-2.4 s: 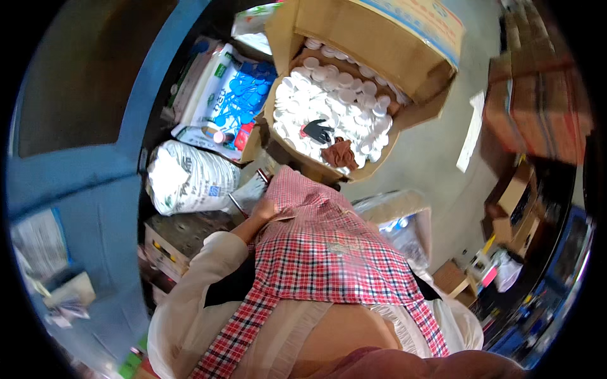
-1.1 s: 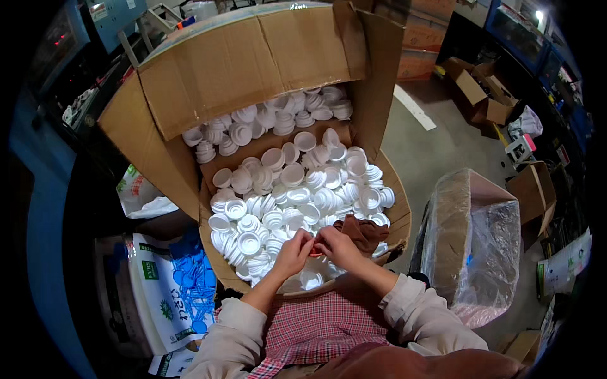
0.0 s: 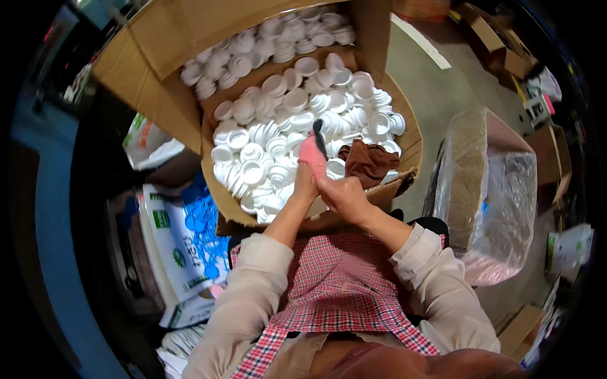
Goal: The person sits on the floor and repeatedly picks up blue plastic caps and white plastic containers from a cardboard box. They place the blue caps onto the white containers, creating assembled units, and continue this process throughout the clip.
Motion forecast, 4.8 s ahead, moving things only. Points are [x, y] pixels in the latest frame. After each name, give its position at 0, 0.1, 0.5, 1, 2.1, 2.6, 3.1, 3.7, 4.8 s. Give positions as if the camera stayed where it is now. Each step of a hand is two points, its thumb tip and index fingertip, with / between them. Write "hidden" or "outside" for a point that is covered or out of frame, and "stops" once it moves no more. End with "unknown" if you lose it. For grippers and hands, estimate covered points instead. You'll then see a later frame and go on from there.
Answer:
brown cloth: [368, 162] [368, 162] [368, 162] [368, 162] [321, 171] [266, 171] [327, 155] [316, 172] [330, 183]
blue plastic cap: hidden hidden hidden hidden hidden hidden [313, 155] [238, 169] [238, 169]
left hand: [318, 150]/[318, 138] [322, 146]/[321, 136] [304, 134]/[312, 108] [229, 131]/[263, 147] [219, 220]/[212, 217] [304, 164]/[296, 147] [290, 155]/[292, 143] [249, 245]/[237, 234] [193, 175]/[194, 168]
right hand: [322, 194]/[323, 187] [320, 200]/[319, 194] [309, 210]/[303, 201] [326, 206]/[325, 201] [334, 145]/[328, 139] [281, 175]/[278, 149] [332, 129]/[337, 114] [337, 168]/[334, 155] [332, 160]/[341, 158]

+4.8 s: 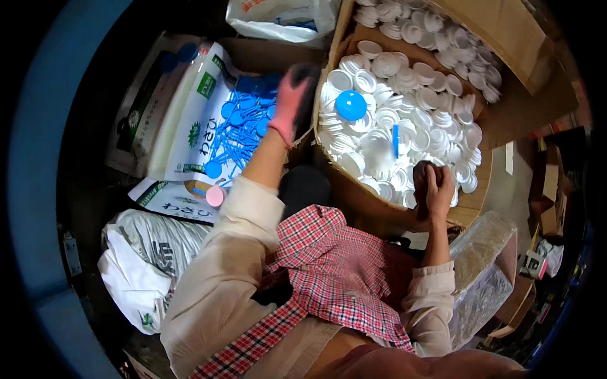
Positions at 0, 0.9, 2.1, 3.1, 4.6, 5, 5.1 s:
brown cloth: [424, 186] [386, 160] [405, 180] [410, 186] [415, 167] [390, 181] [392, 184]
blue plastic cap: [396, 141] [354, 164] stops
blue plastic cap: hidden [295, 111] [358, 156] stops
blue plastic cap: hidden hidden hidden [380, 140] [332, 153] stops
blue plastic cap: hidden hidden hidden hidden [395, 145] [384, 155] [384, 155]
left hand: [311, 76]/[312, 70] [301, 110]/[308, 94] [279, 144]/[280, 132] [334, 80]/[326, 61] [371, 90]/[369, 75] [265, 131]/[259, 116] [268, 138]/[265, 119]
right hand: [431, 168]/[435, 172] [388, 163]/[396, 142] [409, 176]/[412, 173] [414, 173]/[418, 173] [423, 149]/[428, 152] [396, 179]/[400, 175] [397, 184]/[402, 179]

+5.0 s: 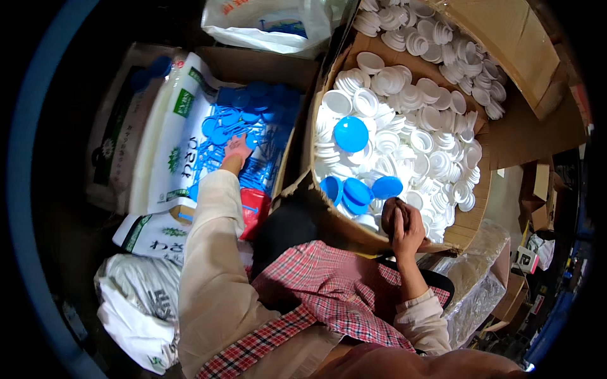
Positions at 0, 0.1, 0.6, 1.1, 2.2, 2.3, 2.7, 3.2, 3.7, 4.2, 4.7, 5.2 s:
brown cloth: [393, 216] [395, 219] [365, 195] [424, 202] [335, 201] [325, 202] [385, 206] [368, 197] [424, 184] [391, 220] [388, 212] [420, 198]
blue plastic cap: hidden hidden [272, 137] [413, 155] [417, 137] stops
blue plastic cap: hidden hidden hidden hidden [300, 136] [346, 138] [365, 137] [360, 134] [412, 216] [376, 231] [339, 242] [339, 242]
small bunch of blue caps: hidden hidden hidden hidden hidden hidden hidden hidden hidden hidden [241, 116] [356, 121]
left hand: [252, 148]/[245, 131] [256, 154]/[252, 133] [287, 155]/[267, 116] [353, 126]/[341, 95] [286, 140]/[304, 130] [341, 153]/[356, 148] [366, 177]/[379, 164] [353, 166]/[383, 153] [376, 145]/[378, 120] [266, 107]/[264, 117] [243, 114]/[239, 110] [369, 129]/[385, 116]
right hand: [398, 212]/[403, 206] [400, 216]/[405, 211] [363, 208]/[371, 193] [435, 187]/[437, 186] [338, 215]/[348, 196] [323, 212]/[329, 198] [389, 203]/[400, 190] [393, 187]/[399, 175] [431, 173]/[436, 168] [396, 214]/[403, 212] [392, 210]/[399, 206] [418, 200]/[432, 191]

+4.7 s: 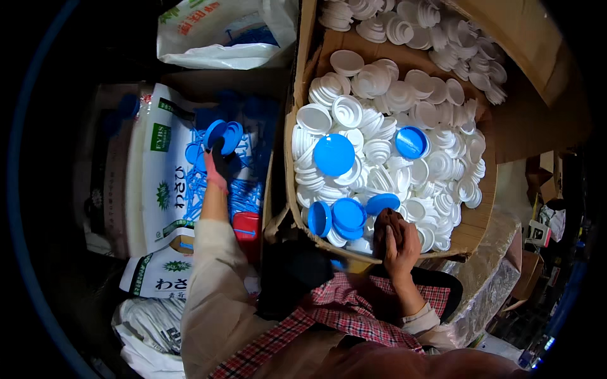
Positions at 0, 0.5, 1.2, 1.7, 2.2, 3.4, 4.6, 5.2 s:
brown cloth: [385, 231] [416, 229] [451, 218] [435, 224] [433, 208] [423, 213] [421, 229] [421, 228]
small bunch of blue caps: [224, 136] [341, 131] [353, 157] [353, 157] hidden hidden hidden hidden
left hand: [221, 139]/[217, 134] [350, 156]/[369, 136] [441, 233]/[443, 195] [369, 162]/[366, 143] [422, 185]/[432, 172] [395, 183]/[409, 174] [324, 244]/[325, 233] [346, 267]/[339, 258]
right hand: [389, 229]/[396, 223] [414, 230]/[430, 219] [464, 194]/[472, 192] [441, 205]/[451, 197] [437, 197]/[449, 189] [419, 216]/[432, 206] [424, 224]/[428, 218] [423, 222]/[429, 218]

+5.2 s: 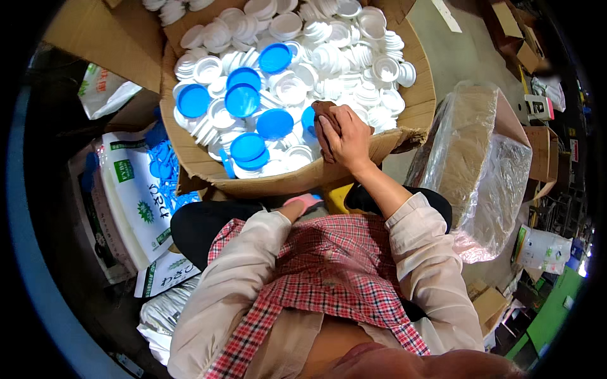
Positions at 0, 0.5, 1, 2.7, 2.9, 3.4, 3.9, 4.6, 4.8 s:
brown cloth: [324, 128] [302, 177] [321, 138] [258, 130] [304, 119] [295, 136] [292, 150] [279, 148] [278, 151]
blue plastic cap: [315, 198] [307, 169] [290, 105] hidden hidden hidden hidden hidden hidden
stack of blue caps: hidden hidden hidden hidden hidden hidden hidden [191, 171] [163, 151]
left hand: [321, 205]/[314, 199] [309, 152]/[306, 136] [183, 86]/[183, 77] [288, 109]/[293, 95] [316, 125]/[325, 111] [142, 109]/[139, 105] [176, 179]/[167, 186] [187, 170]/[184, 168] [156, 160]/[150, 151]
right hand: [323, 120]/[330, 114] [307, 173]/[309, 162] [318, 124]/[322, 113] [253, 144]/[250, 121] [295, 107]/[297, 96] [294, 124]/[292, 111] [296, 154]/[290, 141] [284, 157]/[278, 142] [284, 161]/[276, 145]

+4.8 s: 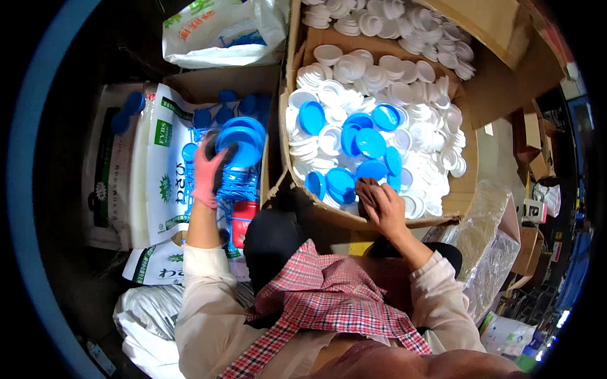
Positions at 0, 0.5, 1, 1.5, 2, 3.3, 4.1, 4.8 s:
brown cloth: [366, 194] [410, 179] [437, 181] [415, 187] [404, 178] [451, 176] [426, 174] [455, 184]
stack of blue caps: [241, 143] [403, 159] [407, 182] hidden hidden hidden hidden hidden
blue plastic cap: hidden hidden hidden [369, 149] hidden [406, 163] [420, 151] [404, 144]
left hand: [231, 148]/[223, 135] [414, 156]/[425, 142] [414, 164]/[409, 147] [370, 150]/[364, 128] [420, 183]/[420, 171] [400, 179]/[404, 136] [419, 171]/[427, 166] [399, 146]/[407, 128]
right hand: [366, 205]/[369, 189] [419, 171]/[426, 164] [441, 163]/[448, 163] [419, 182]/[428, 171] [405, 172]/[414, 167] [457, 165]/[468, 151] [415, 185]/[430, 164] [457, 175]/[467, 167]

